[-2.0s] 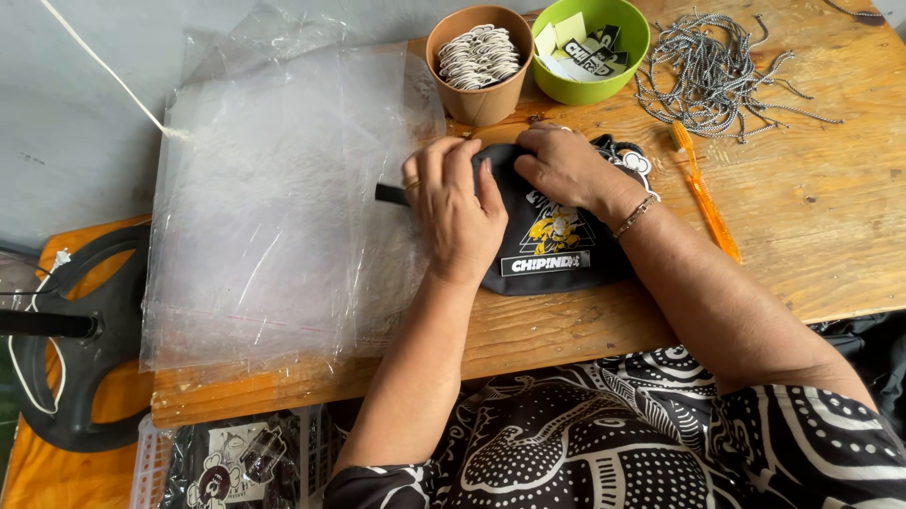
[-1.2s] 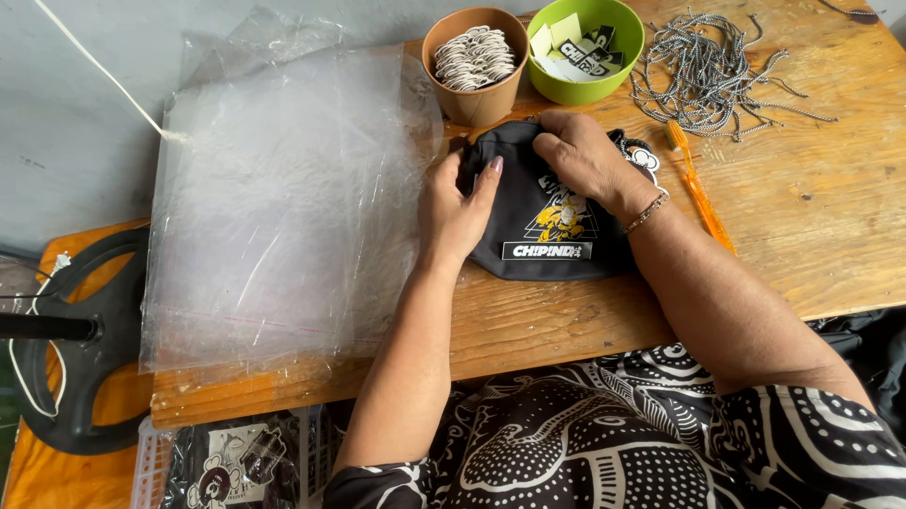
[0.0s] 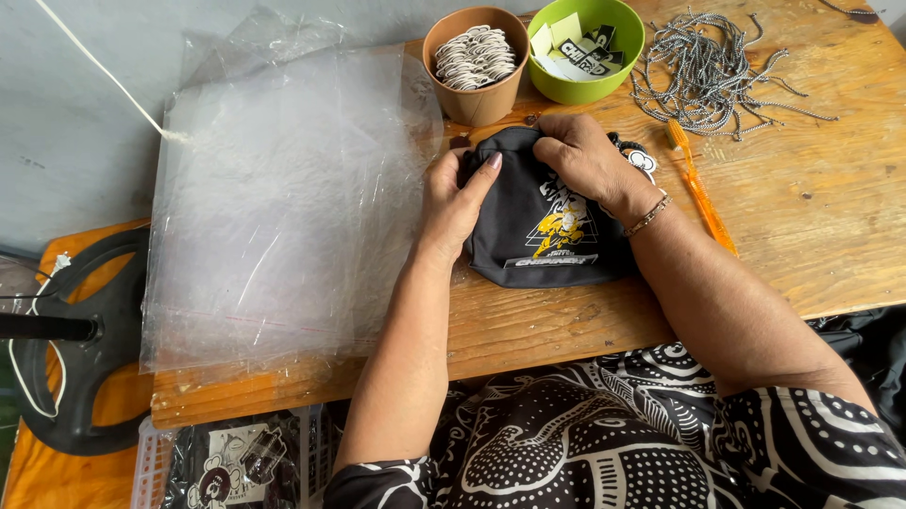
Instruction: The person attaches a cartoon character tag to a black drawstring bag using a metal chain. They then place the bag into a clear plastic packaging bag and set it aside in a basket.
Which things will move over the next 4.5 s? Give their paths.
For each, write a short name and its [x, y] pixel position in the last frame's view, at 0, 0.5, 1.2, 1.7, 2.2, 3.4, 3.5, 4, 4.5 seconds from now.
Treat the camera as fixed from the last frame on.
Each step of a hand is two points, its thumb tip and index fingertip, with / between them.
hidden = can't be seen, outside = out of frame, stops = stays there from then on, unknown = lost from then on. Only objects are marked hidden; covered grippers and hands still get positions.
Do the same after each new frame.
black printed pouch with skull tag: [549, 208] [549, 210] [554, 202] [552, 208] [548, 217] [548, 222] stops
left hand: [500, 157]/[488, 154] [503, 160]/[485, 149] [461, 142]/[456, 170] [528, 162]/[510, 165] [531, 157]/[514, 170] [511, 164]/[490, 170] stops
right hand: [540, 147]/[533, 155] [542, 149]/[536, 158] [552, 139]/[547, 152] [542, 147]/[539, 158] [518, 167]/[519, 166] [501, 176]/[506, 171] [501, 179]/[509, 171] [503, 185]/[511, 178] [502, 184]/[514, 181]

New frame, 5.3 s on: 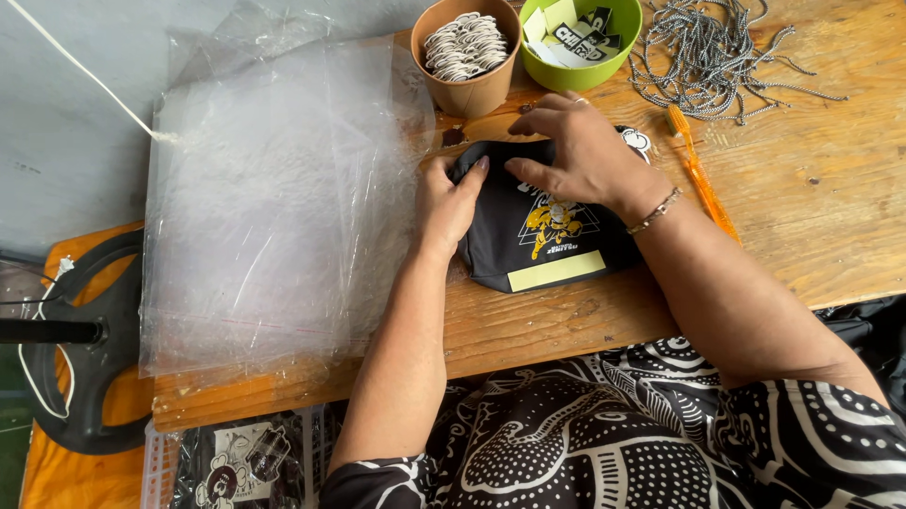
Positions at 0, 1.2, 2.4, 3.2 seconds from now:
left hand: [485, 159]/[473, 169] [536, 195]/[526, 159] [538, 199]/[533, 162] [548, 193]/[520, 157]
right hand: [509, 167]/[510, 133] [550, 274]/[542, 250] [563, 246]/[564, 246] [563, 240]/[570, 234]

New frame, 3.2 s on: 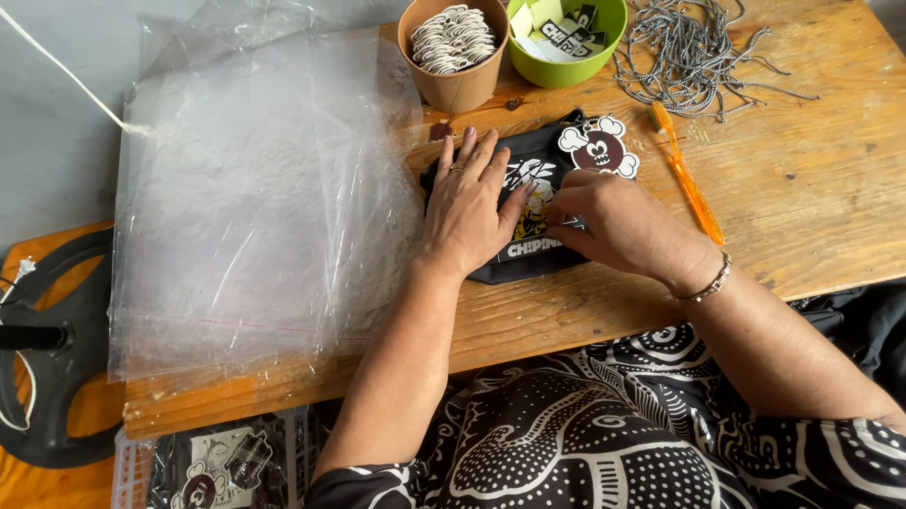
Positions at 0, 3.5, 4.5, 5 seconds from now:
black printed pouch with skull tag: [524, 198] [511, 225] stops
CHIPINDO logo sticker with yellow backing: [541, 246] hidden hidden [513, 270]
clear plastic packaging bag: [262, 205] [331, 225] [366, 269] [339, 338]
left hand: [536, 185]/[507, 150] [322, 224]/[264, 211] [461, 311]/[399, 227] [320, 347]/[348, 321]
right hand: [551, 234]/[557, 227] [498, 236]/[494, 203] [420, 219]/[431, 219] [489, 189]/[464, 88]

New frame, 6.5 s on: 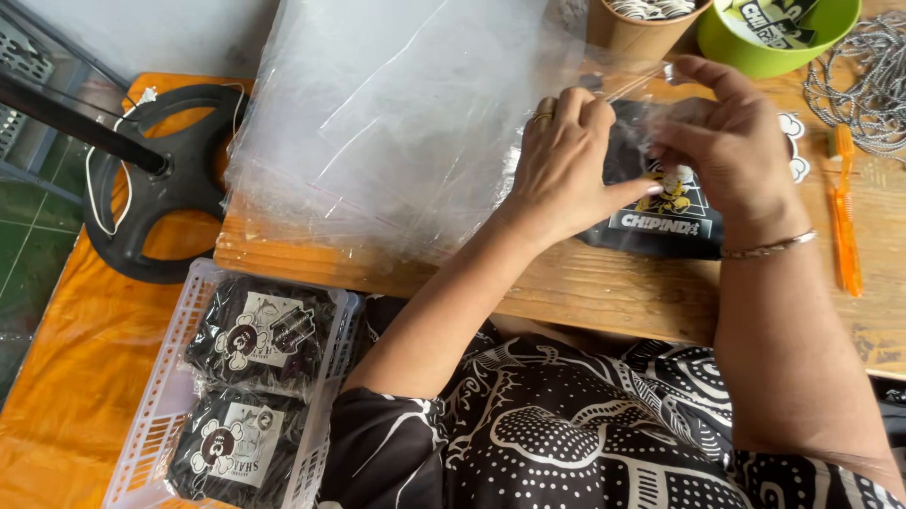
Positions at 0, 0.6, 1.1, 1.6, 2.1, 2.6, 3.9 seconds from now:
clear plastic packaging bag: [602, 163] [589, 177] [580, 171] [584, 178] [566, 175] [544, 167] [527, 128]
left hand: [653, 190]/[605, 130] [604, 164]/[595, 167] [613, 175]/[568, 137] [606, 155]/[586, 151] [641, 209]/[601, 137] [563, 130]/[577, 121] [540, 81]/[542, 95]
right hand: [654, 128]/[671, 69] [670, 107]/[688, 45] [647, 134]/[651, 90] [605, 138]/[639, 121] [620, 140]/[650, 92] [577, 166]/[578, 112] [672, 142]/[690, 99]

